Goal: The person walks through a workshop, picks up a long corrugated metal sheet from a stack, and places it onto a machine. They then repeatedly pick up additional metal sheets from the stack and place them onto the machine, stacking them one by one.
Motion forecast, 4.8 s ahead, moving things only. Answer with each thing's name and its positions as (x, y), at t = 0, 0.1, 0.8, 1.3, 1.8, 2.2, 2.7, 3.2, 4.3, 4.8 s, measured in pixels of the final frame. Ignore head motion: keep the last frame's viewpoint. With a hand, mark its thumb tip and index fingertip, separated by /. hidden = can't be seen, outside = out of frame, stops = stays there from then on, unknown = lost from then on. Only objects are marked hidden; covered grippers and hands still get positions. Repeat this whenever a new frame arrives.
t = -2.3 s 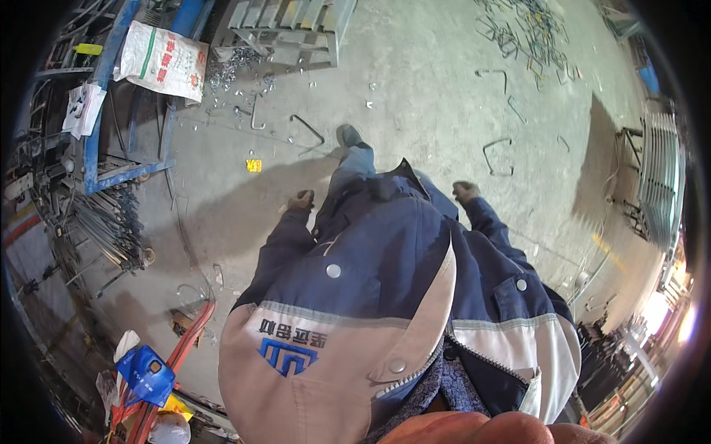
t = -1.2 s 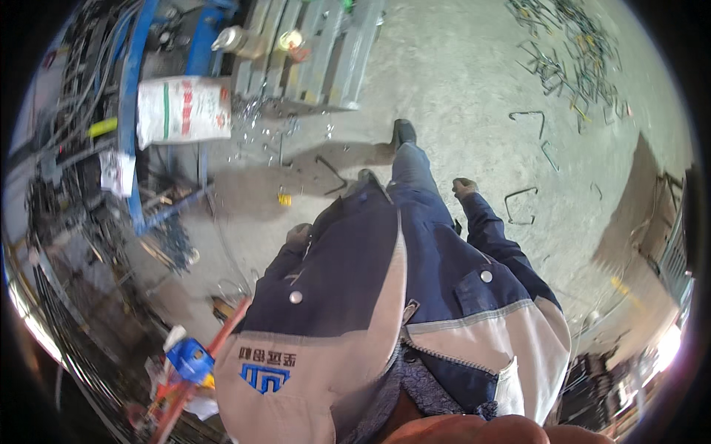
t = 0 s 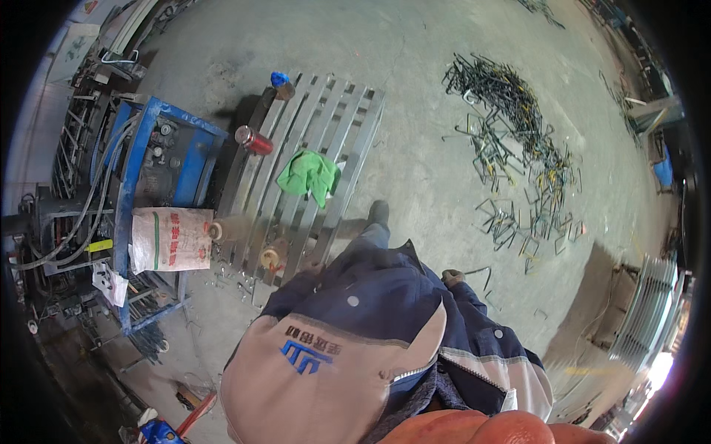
left hand: (323, 263)/(321, 264) (333, 232)/(331, 231) (374, 108)/(370, 114) (352, 57)/(354, 66) (309, 9)/(309, 14) outside (242, 1)/(241, 5) outside outside outside
right hand: (443, 271)/(442, 273) (453, 246)/(450, 249) (491, 105)/(493, 116) (432, 30)/(438, 34) outside outside outside outside outside outside

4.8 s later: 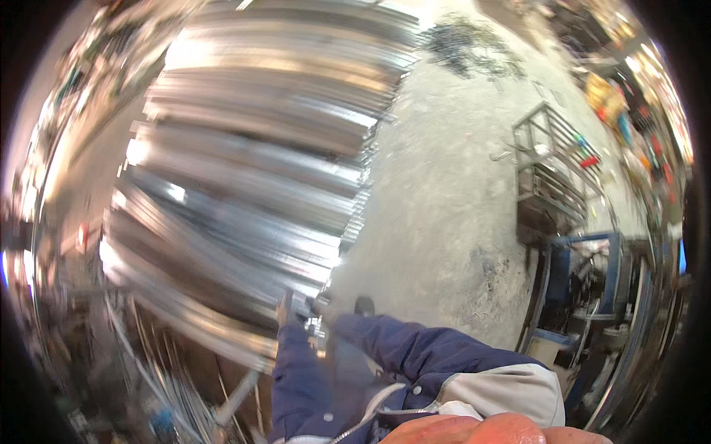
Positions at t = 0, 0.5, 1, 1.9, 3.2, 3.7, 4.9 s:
bundle of long silver metal tubes: (209, 262) (198, 258) (264, 305) (435, 431) outside outside outside
left hand: (287, 290)/(296, 288) (284, 288)/(301, 279) (299, 329)/(315, 318) (256, 323)/(296, 305) (590, 414)/(591, 410) (603, 387)/(599, 386) (595, 408)/(591, 412)
right hand: (310, 303)/(323, 295) (307, 297)/(311, 280) (442, 363)/(445, 352) (494, 426)/(492, 419) outside outside outside

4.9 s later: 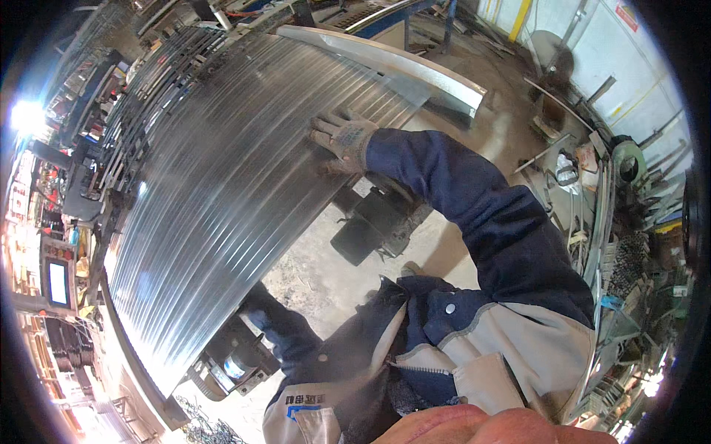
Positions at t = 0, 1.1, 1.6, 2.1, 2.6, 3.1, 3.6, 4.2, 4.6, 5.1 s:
bundle of long silver metal tubes: (287, 216) (209, 325) stops
left hand: (221, 300)/(221, 267) (286, 288)/(298, 273) (245, 342)/(235, 334) (239, 327)/(232, 325) (241, 321)/(226, 313) (240, 326)/(231, 323) stops
right hand: (326, 166)/(312, 131) (334, 241)/(324, 226) (339, 239)/(334, 230) (328, 251)/(326, 228) (330, 245)/(329, 225) (326, 232)/(327, 220) (325, 225)/(327, 214) (329, 217)/(327, 207) (330, 218)/(327, 208) (326, 226)/(325, 210)

